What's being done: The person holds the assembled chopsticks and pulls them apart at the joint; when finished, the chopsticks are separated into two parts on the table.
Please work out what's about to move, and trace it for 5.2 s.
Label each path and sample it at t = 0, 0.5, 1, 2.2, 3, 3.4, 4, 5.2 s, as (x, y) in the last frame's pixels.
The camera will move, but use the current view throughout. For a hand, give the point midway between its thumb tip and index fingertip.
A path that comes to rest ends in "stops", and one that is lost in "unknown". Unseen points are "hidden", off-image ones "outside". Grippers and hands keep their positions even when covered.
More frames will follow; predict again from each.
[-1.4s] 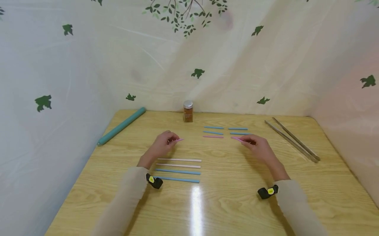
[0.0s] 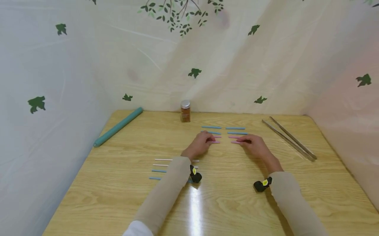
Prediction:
white chopstick tip half: (165, 159) (165, 159) (165, 159) (165, 159) (165, 159) (165, 159) (164, 161) (173, 150)
white chopstick handle half: (195, 161) (195, 161) (195, 161) (195, 161) (195, 161) (195, 161) (182, 162) (190, 151)
left hand: (214, 142) (214, 141) (215, 140) (192, 141) (164, 153) (165, 158) (169, 157) (183, 151)
right hand: (239, 142) (237, 142) (237, 141) (217, 144) (194, 156) (193, 159) (193, 158) (192, 152)

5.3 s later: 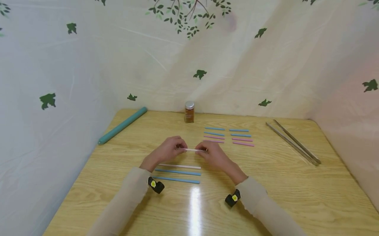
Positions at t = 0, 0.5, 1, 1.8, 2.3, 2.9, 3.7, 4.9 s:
white chopstick tip half: (183, 149) (184, 148) (186, 148) (189, 149) (190, 148) (190, 147) (192, 147) (154, 132)
white chopstick handle half: (198, 150) (200, 149) (201, 150) (203, 151) (204, 151) (205, 149) (207, 149) (249, 142)
left hand: (187, 150) (188, 148) (189, 149) (191, 149) (192, 148) (193, 147) (194, 146) (156, 133)
right hand: (196, 152) (198, 150) (200, 152) (203, 152) (204, 151) (206, 151) (208, 149) (250, 143)

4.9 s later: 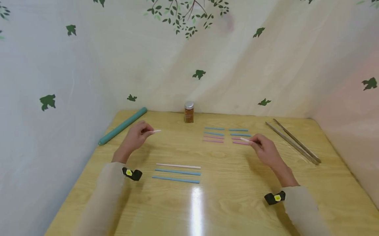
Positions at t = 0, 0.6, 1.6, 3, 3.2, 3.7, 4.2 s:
white chopstick tip half: (153, 132) (173, 138) (210, 146) (218, 144) (218, 144) (218, 144) (211, 145)
white chopstick handle half: (249, 141) (252, 143) (247, 148) stops
left hand: (156, 133) (174, 138) (209, 146) (216, 144) (216, 144) (216, 144) (207, 142)

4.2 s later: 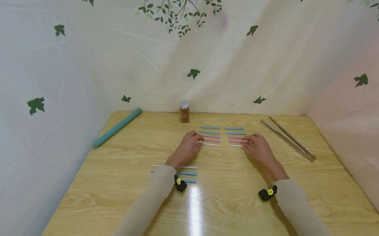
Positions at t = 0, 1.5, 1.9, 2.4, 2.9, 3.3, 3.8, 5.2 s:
white chopstick tip half: (156, 166) (156, 166) (165, 168) (165, 167) (171, 161) (179, 159) (181, 158) (186, 156)
white chopstick handle half: (188, 167) (188, 167) (184, 168) (184, 168) (191, 160) (196, 158) (195, 158) (201, 156)
left hand: (203, 142) (163, 161) (165, 164) (166, 165) (173, 159) (184, 157) (188, 157) (191, 154)
right hand: (243, 142) (194, 163) (192, 166) (191, 168) (198, 159) (199, 155) (196, 158) (203, 156)

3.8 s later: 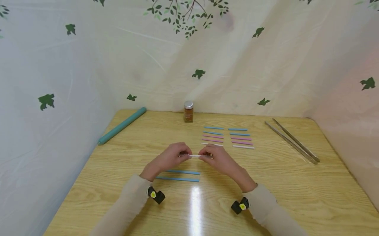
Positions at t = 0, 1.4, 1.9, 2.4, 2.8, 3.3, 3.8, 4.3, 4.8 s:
white chopstick tip half: (187, 155) (193, 153) (192, 152) (176, 145) (165, 141) (201, 147) (216, 149) stops
white chopstick handle half: (200, 156) (206, 154) (206, 153) (232, 149) (253, 145) (252, 149) (245, 152) stops
right hand: (200, 157) (207, 156) (208, 155) unknown

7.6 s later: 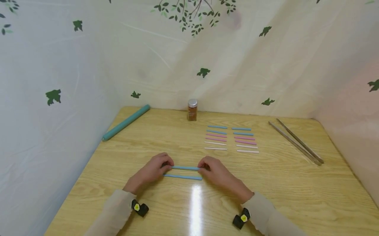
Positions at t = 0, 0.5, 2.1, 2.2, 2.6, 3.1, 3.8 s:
blue chopstick tip half: (175, 167) (188, 160) hidden (161, 143) (178, 147) (208, 153) (222, 155)
blue chopstick handle half: (193, 168) (204, 159) (232, 150) (248, 148) (256, 151) (252, 155) (249, 156)
left hand: (174, 166) (189, 160) unknown
right hand: (199, 168) (205, 159) (230, 153) (245, 150) (255, 152) (251, 157) (248, 157)

